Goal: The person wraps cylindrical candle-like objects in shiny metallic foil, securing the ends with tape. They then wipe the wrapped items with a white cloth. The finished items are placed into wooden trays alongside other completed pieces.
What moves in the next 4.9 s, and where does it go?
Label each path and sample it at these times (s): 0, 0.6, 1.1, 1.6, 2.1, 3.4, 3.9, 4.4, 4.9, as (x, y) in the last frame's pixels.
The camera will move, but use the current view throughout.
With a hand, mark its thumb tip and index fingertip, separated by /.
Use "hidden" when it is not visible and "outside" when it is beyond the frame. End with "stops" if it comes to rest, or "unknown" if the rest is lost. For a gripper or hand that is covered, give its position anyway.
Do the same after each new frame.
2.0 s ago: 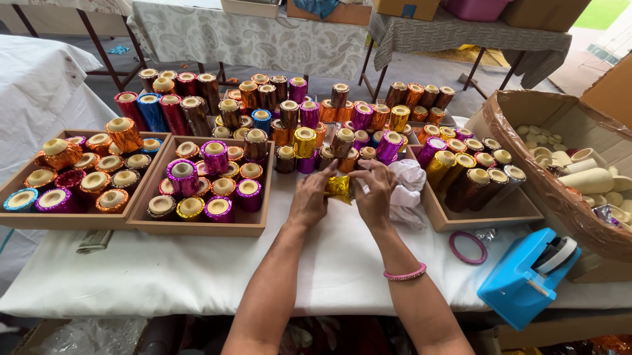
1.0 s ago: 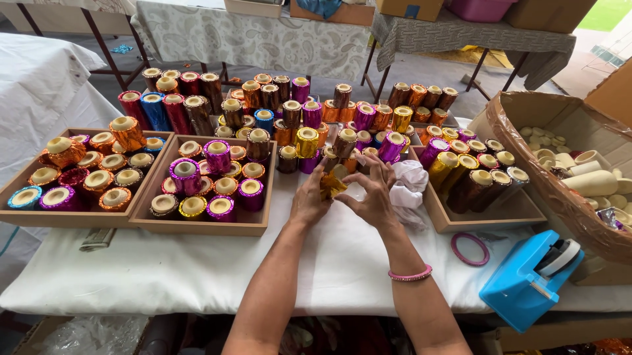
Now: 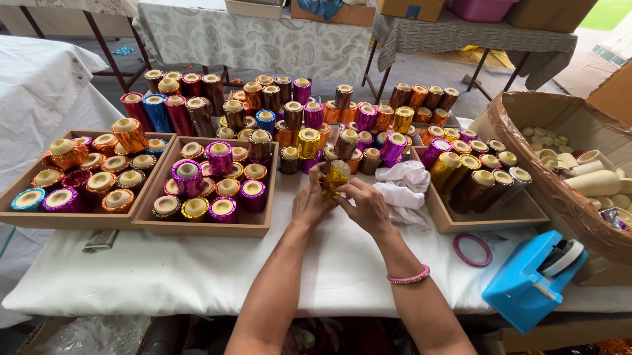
left hand: (339, 202)/(321, 163) (336, 196)/(324, 176) (337, 197)/(325, 175) (336, 197)/(322, 174) (338, 196)/(322, 165) (338, 196)/(324, 163) (337, 197)/(326, 167) stops

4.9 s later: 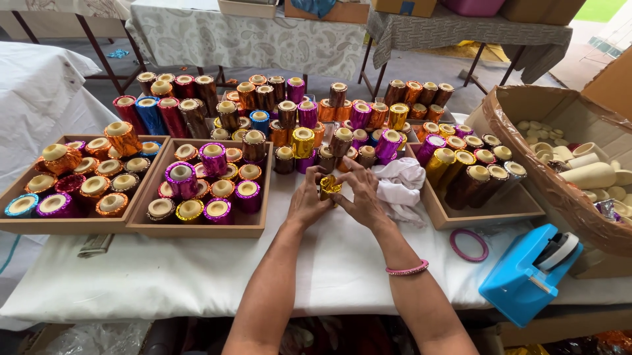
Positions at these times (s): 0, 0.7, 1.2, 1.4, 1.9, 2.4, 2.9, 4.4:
left hand: (336, 197)/(321, 169) (343, 203)/(326, 168) (340, 199)/(325, 170) (339, 199)/(323, 172) (337, 203)/(331, 181) (337, 202)/(329, 181) (337, 198)/(332, 185) (340, 204)/(334, 184)

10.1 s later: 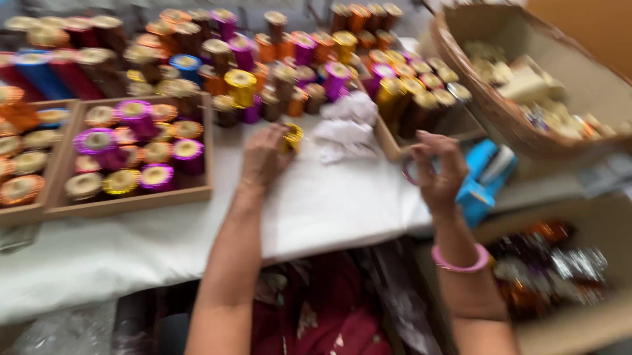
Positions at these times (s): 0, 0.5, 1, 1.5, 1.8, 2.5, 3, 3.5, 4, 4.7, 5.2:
small round cream cap: hidden hidden hidden hidden (532, 114) (477, 28) (289, 115) (284, 131) (289, 131) stops
left hand: (292, 151)/(286, 130) (290, 150)/(282, 134) (294, 151)/(284, 133) (292, 154)/(282, 135) (295, 152)/(286, 134) (297, 147)/(288, 130) (304, 143)/(277, 101) (298, 143)/(286, 122) stops
right hand: (416, 147)/(423, 139) (607, 192)/(627, 184) (509, 121)/(520, 120) (518, 127)/(525, 120) (524, 128)/(524, 118) (485, 23)/(484, 11) (296, 123)/(295, 111) (297, 137)/(298, 127) (299, 138)/(296, 129) (302, 135)/(295, 127) (301, 135)/(296, 119)

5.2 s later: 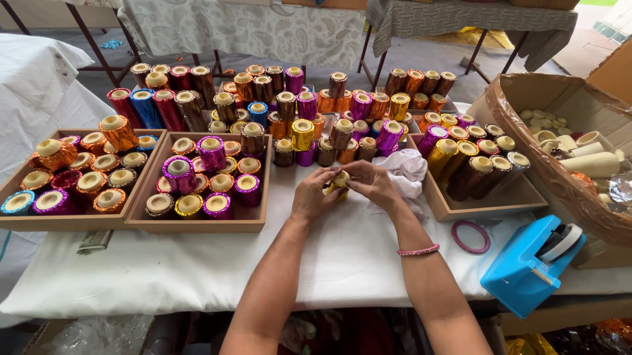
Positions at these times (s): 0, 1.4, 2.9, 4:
gold foil-wrapped cylinder: (338, 185) (287, 158) (239, 166) (239, 166)
small round cream cap: (341, 178) (291, 149) (238, 156) (238, 156)
right hand: (348, 184)/(344, 169) (287, 167)/(297, 134) (358, 170)/(364, 128) outside

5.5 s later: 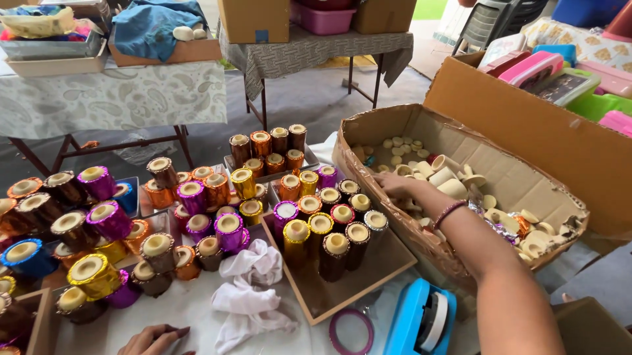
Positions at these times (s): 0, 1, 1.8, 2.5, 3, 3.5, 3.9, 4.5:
short plain cream cylinder: hidden hidden (403, 184) (395, 175) (389, 167) (318, 195) (135, 325) (131, 293)
crumpled white cloth: (249, 294) (249, 294) (249, 294) (249, 294) (249, 294) (249, 294) (249, 294) (242, 279)
left hand: (193, 344)/(181, 328) outside/(183, 335) outside/(179, 334) outside/(169, 337) (188, 351)/(179, 325) (167, 328)/(157, 311) (119, 309)/(141, 281) (131, 285)/(131, 273)
right hand: (376, 193)/(364, 177) (444, 196)/(441, 185) (410, 169)/(418, 156) (391, 183)/(395, 165) (389, 186)/(383, 163) (320, 210)/(322, 161) (147, 330)/(144, 299) (236, 300)/(234, 254)

